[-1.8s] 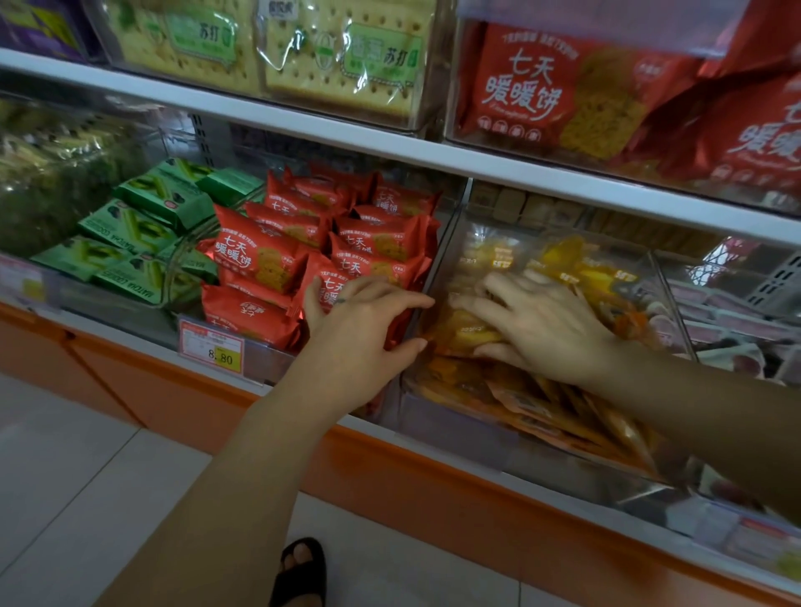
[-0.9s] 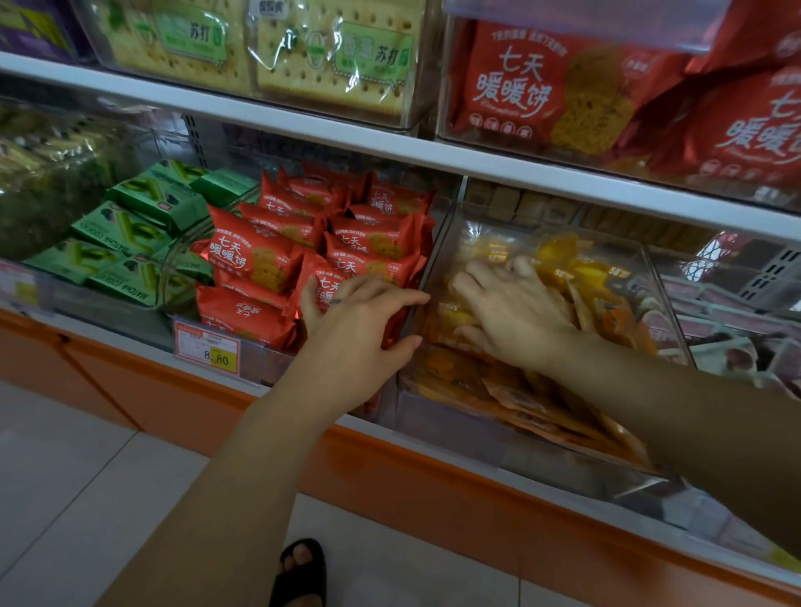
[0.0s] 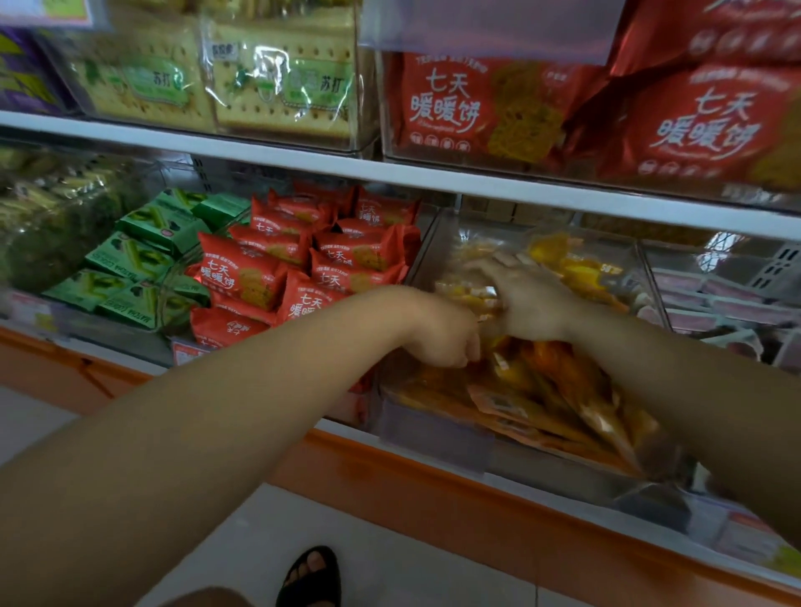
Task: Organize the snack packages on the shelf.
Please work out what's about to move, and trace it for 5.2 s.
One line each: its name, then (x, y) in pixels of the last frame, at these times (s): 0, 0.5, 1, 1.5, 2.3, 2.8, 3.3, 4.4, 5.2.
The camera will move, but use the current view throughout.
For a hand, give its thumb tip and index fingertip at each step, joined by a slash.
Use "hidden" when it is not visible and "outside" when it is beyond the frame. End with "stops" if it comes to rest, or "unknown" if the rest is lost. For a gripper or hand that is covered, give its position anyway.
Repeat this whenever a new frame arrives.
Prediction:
bunch of orange dried mango packets: (469, 298) (469, 308) (464, 309) (468, 300) (491, 306) (491, 306) (491, 306) hidden hidden
orange dried mango packet: hidden (428, 386) (435, 386) (438, 379) (458, 371) (452, 373) (442, 371) (457, 369) (479, 326)
orange dried mango packet: hidden hidden hidden hidden (565, 399) (558, 405) (526, 385) (526, 364) (513, 326)
left hand: (466, 349)/(474, 353) (472, 378)/(461, 395) (427, 412)/(443, 391) (443, 381)/(474, 342) (460, 355)/(467, 295) (455, 353)/(470, 275) (453, 348)/(464, 300) (463, 359)/(444, 346) (491, 322)/(498, 291)
right hand: (464, 333)/(454, 259) (469, 340)/(457, 261) (463, 343)/(454, 262) (466, 331)/(457, 265) (558, 395)/(509, 328) (574, 412)/(586, 416) (520, 363)/(524, 356) (523, 347)/(508, 291) (501, 329)/(512, 287)

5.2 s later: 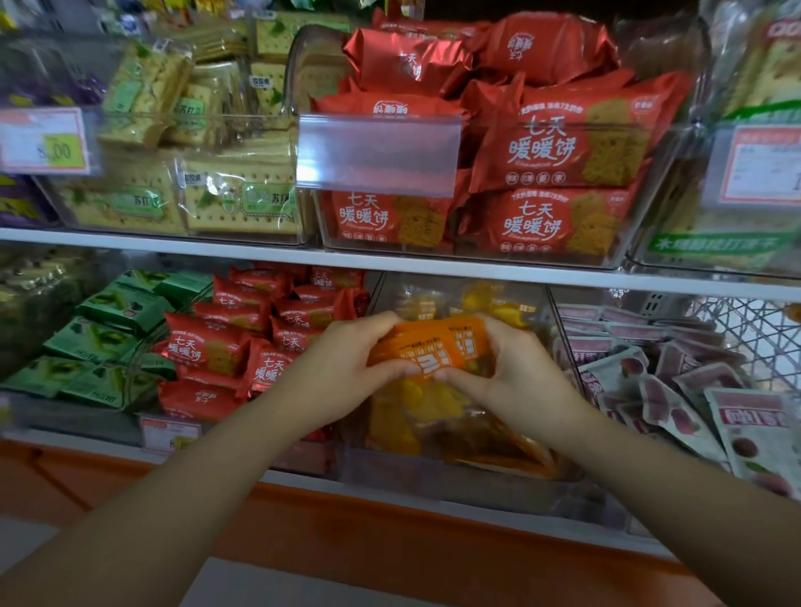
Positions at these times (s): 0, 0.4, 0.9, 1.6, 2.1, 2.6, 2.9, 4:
orange dried mango packet: (413, 369) (432, 308) (403, 416) (392, 428) (397, 431) hidden hidden hidden
orange dried mango packet: (438, 365) (436, 351) (406, 429) (392, 438) (395, 439) hidden hidden hidden
orange dried mango packet: hidden hidden hidden hidden hidden (508, 388) (505, 369) (540, 375)
left hand: (424, 365)/(425, 339) (409, 352)/(405, 326) (369, 371)/(382, 350) (363, 434)/(358, 431) (401, 417)/(389, 403) (512, 370)/(499, 348) (499, 349)/(483, 344) (557, 380)/(569, 379)
right hand: (431, 369)/(436, 335) (467, 389)/(466, 334) (384, 427)/(401, 385) (413, 442)/(417, 416) (489, 392)/(480, 389) (539, 405)/(519, 350) (554, 388)/(545, 385) (591, 379)/(575, 344)

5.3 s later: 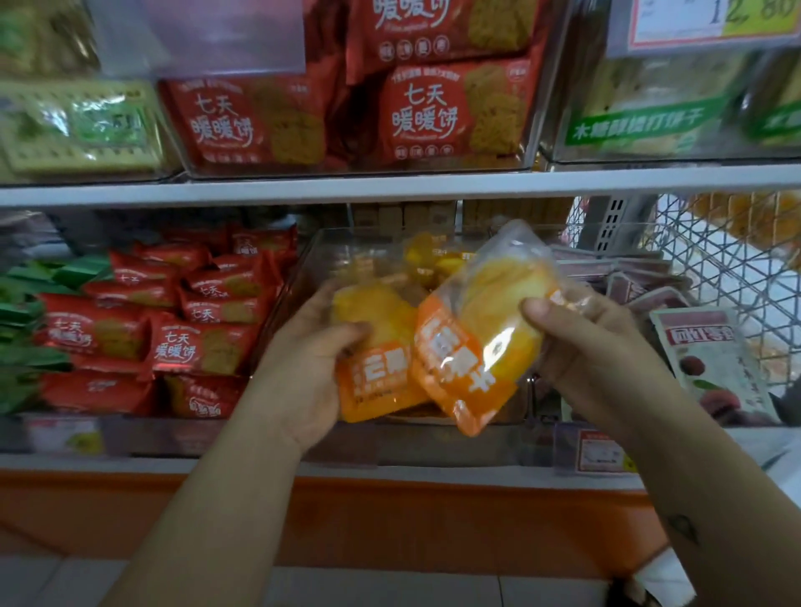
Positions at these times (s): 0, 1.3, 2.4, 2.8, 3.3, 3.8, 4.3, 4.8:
orange dried mango packet: (376, 350) (368, 331) (361, 338) (385, 350) (389, 433) (340, 414) (363, 271) (332, 278)
orange dried mango packet: (486, 328) (370, 318) (364, 332) (391, 347) (393, 432) (344, 405) (365, 270) (334, 278)
orange dried mango packet: hidden (463, 352) (428, 331) (415, 336) (401, 425) (346, 389) (365, 270) (333, 277)
left hand: (372, 323)/(365, 273) (360, 308)/(352, 259) (360, 319)/(355, 280) (376, 292)/(384, 271) (408, 425)/(419, 312) (350, 427)/(368, 324) (269, 328)/(270, 274) (251, 315)/(253, 266)
right hand: (523, 305)/(495, 287) (474, 330)/(473, 315) (482, 317)/(453, 309) (418, 336)/(414, 293) (426, 416)/(391, 336) (354, 438)/(334, 387) (377, 287)/(365, 249) (350, 285)/(343, 270)

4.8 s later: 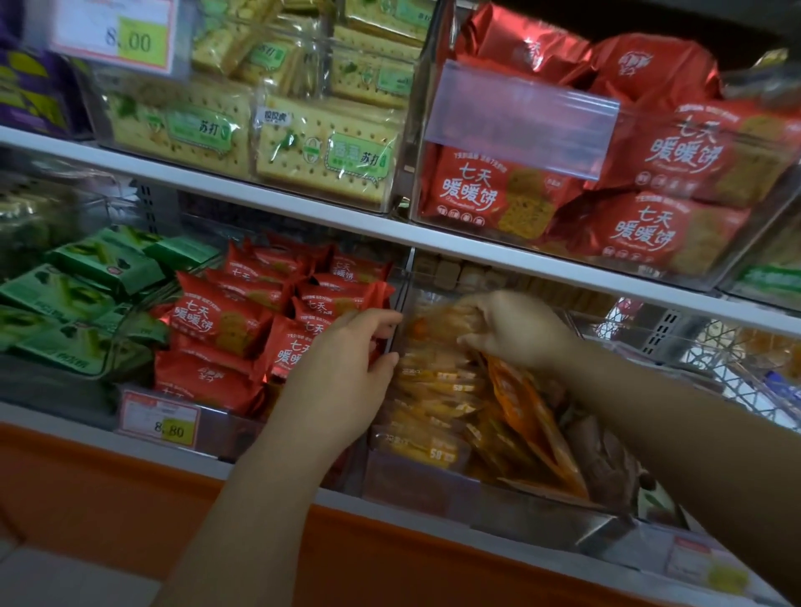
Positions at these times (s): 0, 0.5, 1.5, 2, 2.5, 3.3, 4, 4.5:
orange dried mango packet: (443, 325) (426, 325) (438, 335) hidden hidden hidden hidden hidden
orange dried mango packet: hidden hidden (536, 399) (536, 399) (536, 399) (536, 399) (536, 399) (552, 393)
left hand: (395, 347)/(405, 302) (390, 347)/(400, 307) (431, 385)/(448, 357) (476, 412)/(482, 363) (431, 383)/(477, 337) (433, 370)/(453, 337) (478, 374)/(473, 338) (497, 390)/(476, 352)
right hand: (460, 337)/(453, 320) (433, 336)/(432, 322) (441, 341)/(433, 314) (494, 358)/(475, 347) (451, 352)/(450, 357) (468, 377)/(473, 373) (475, 381)/(466, 376) (555, 404)/(531, 393)

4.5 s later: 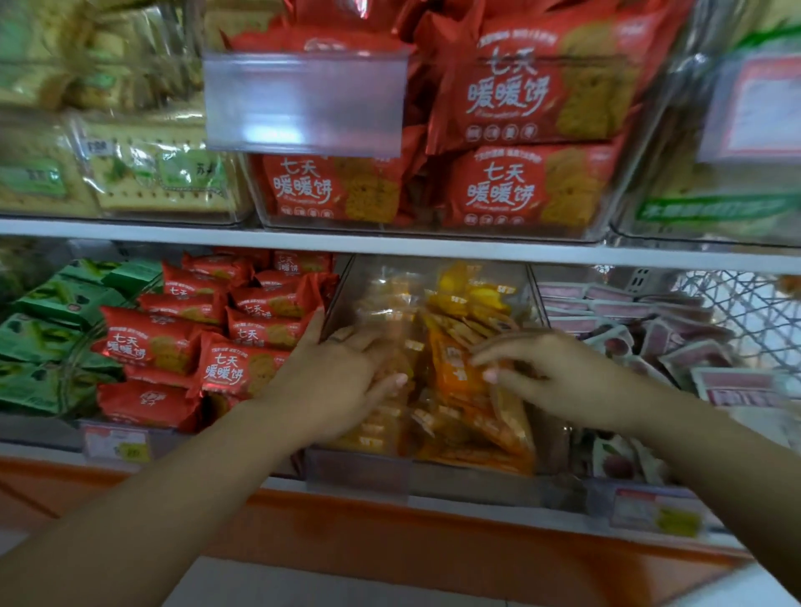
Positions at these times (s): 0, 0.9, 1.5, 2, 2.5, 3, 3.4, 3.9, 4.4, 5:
orange dried mango packet: (461, 369) (622, 374) (679, 374) (658, 365) (654, 386) (633, 380) (649, 394) (666, 392) stops
orange dried mango packet: hidden hidden (478, 370) (480, 373) (504, 402) (511, 363) (615, 377) (641, 387) stops
orange dried mango packets: hidden hidden (518, 435) (518, 435) (518, 435) (518, 435) (518, 435) (514, 429) (513, 422) (503, 422)
left hand: (412, 373)/(407, 330) (538, 356)/(560, 328) (445, 348)/(437, 329) (470, 350)/(443, 315) (507, 399)/(501, 362) (468, 338)/(491, 328) (571, 361)/(601, 312) (500, 451)/(490, 378) (507, 415)/(495, 355) (497, 396)/(492, 389)
right hand: (479, 375)/(462, 364) (578, 400)/(649, 280) (655, 360)/(667, 360) (635, 359)/(686, 287) (619, 380)/(672, 291) (615, 364)/(653, 320) (637, 366)/(624, 330) (653, 360)/(681, 317) (646, 363)/(664, 316) (641, 362)/(660, 315)

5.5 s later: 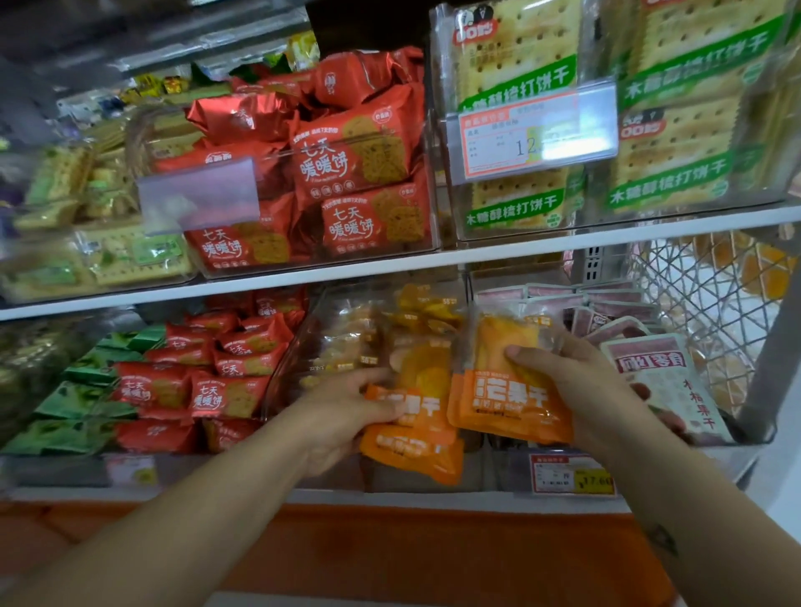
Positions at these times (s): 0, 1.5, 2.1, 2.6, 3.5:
orange dried mango packet: (513, 375) (343, 403) (315, 364) (305, 353) (436, 295)
orange dried mango packet: (516, 375) (346, 402) (313, 365) (303, 353) (437, 295)
orange dried mango packets: (416, 407) (326, 416) (303, 377) (292, 365) (429, 299)
left hand: (411, 404)/(407, 371) (350, 422)/(354, 342) (301, 384)/(290, 314) (301, 374)/(261, 299) (395, 330)/(405, 305)
right hand: (504, 349)/(508, 326) (365, 424)/(329, 293) (326, 398)/(338, 289) (328, 386)/(326, 291) (459, 311)/(468, 283)

